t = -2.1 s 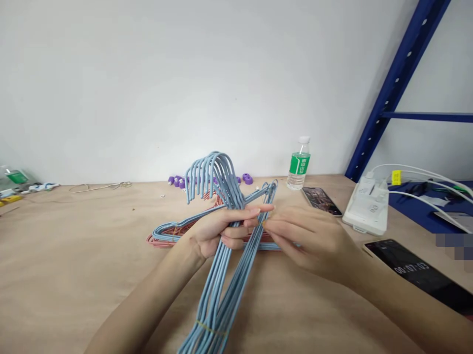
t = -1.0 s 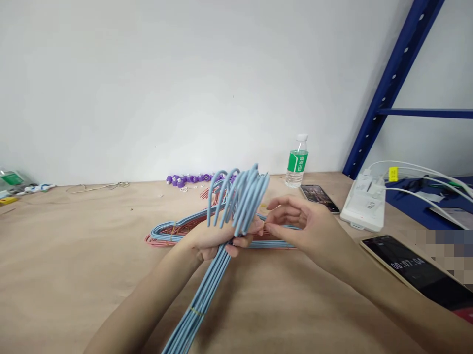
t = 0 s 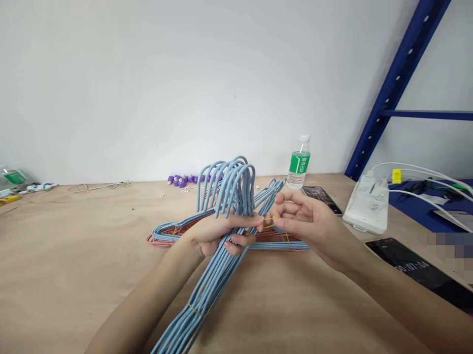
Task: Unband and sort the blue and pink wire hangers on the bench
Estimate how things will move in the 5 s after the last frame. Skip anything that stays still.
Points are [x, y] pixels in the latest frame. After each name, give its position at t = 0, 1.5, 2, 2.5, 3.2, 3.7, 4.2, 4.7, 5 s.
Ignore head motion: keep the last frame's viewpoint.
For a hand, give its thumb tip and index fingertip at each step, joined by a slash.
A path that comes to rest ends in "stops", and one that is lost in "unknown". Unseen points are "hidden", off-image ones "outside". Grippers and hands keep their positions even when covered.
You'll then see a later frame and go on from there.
bundle of blue wire hangers: [225, 251] [306, 318] [310, 324] [315, 330] [321, 324] [237, 229] [232, 217] [239, 218] [238, 206]
yellow rubber band: [268, 221] hidden [283, 272] [261, 257] [319, 302] hidden hidden hidden hidden
left hand: [271, 223]/[260, 231] [251, 233]/[271, 221] [274, 283]/[276, 274] [264, 252]/[225, 269] [237, 308]/[236, 278] [200, 221]/[201, 210] [194, 217]/[198, 216] [205, 214]/[210, 208] [206, 205]/[204, 208]
right hand: [269, 220]/[274, 206] [267, 255]/[265, 230] unknown

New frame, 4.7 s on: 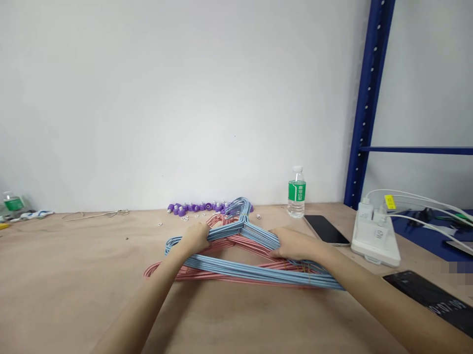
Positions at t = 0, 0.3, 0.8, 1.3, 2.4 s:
bundle of blue wire hangers: [242, 246] [241, 230] [227, 246] [217, 247] [233, 241]
left hand: [206, 240]/[211, 235] [208, 230]/[205, 234] unknown
right hand: [274, 254]/[266, 250] [265, 226]/[260, 227] [261, 240]/[245, 236] unknown

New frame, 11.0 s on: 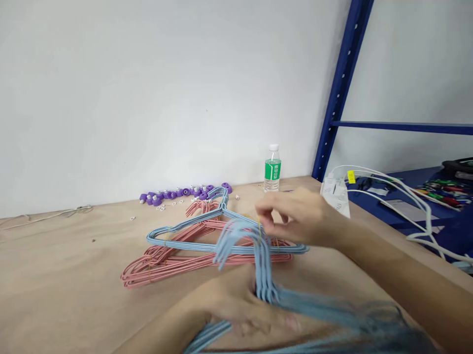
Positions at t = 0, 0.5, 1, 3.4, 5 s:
bundle of blue wire hangers: [270, 310] [251, 331] [232, 352] [232, 313] [245, 339]
right hand: [264, 205]/[262, 220] [224, 290]/[223, 290] [263, 216]/[267, 218] [293, 345]/[294, 332] unknown

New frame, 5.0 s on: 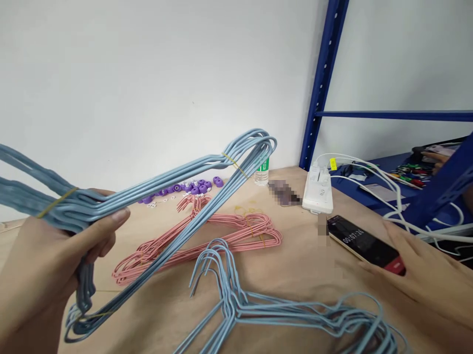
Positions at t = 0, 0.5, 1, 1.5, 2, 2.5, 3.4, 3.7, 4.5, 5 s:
bundle of blue wire hangers: hidden [156, 232] [183, 239] [193, 237] [190, 237] [149, 184] [41, 193] [100, 187] [190, 200] [205, 218]
yellow rubber band: [236, 166] [236, 166] [236, 166] [279, 191] [291, 210] [234, 211] [244, 201] [235, 208] hidden hidden
yellow rubber band: [57, 203] [57, 203] [57, 203] [57, 203] [57, 203] [57, 203] [57, 203] [57, 203] [57, 203] [205, 200]

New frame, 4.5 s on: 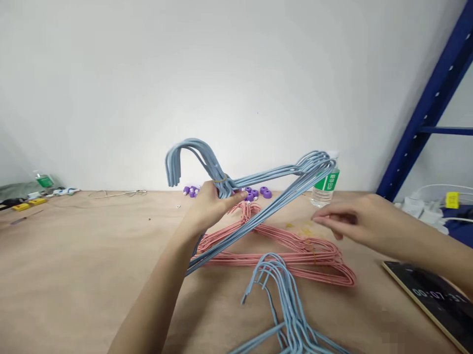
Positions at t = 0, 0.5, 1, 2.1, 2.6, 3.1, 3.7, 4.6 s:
bundle of blue wire hangers: [296, 336] [296, 336] [296, 336] [296, 336] [296, 336] outside [290, 310] [292, 324]
bundle of blue wire hangers: [244, 202] [260, 223] [271, 227] hidden outside outside [280, 302] [286, 312]
yellow rubber band: [222, 181] [254, 206] [210, 187] hidden hidden hidden hidden hidden
left hand: [248, 192]/[238, 197] [277, 219]/[261, 212] [292, 227]/[269, 223] unknown
right hand: [312, 215]/[312, 227] [265, 189]/[256, 198] [210, 172]/[208, 183] [315, 214]/[310, 217] outside/[358, 333] unknown

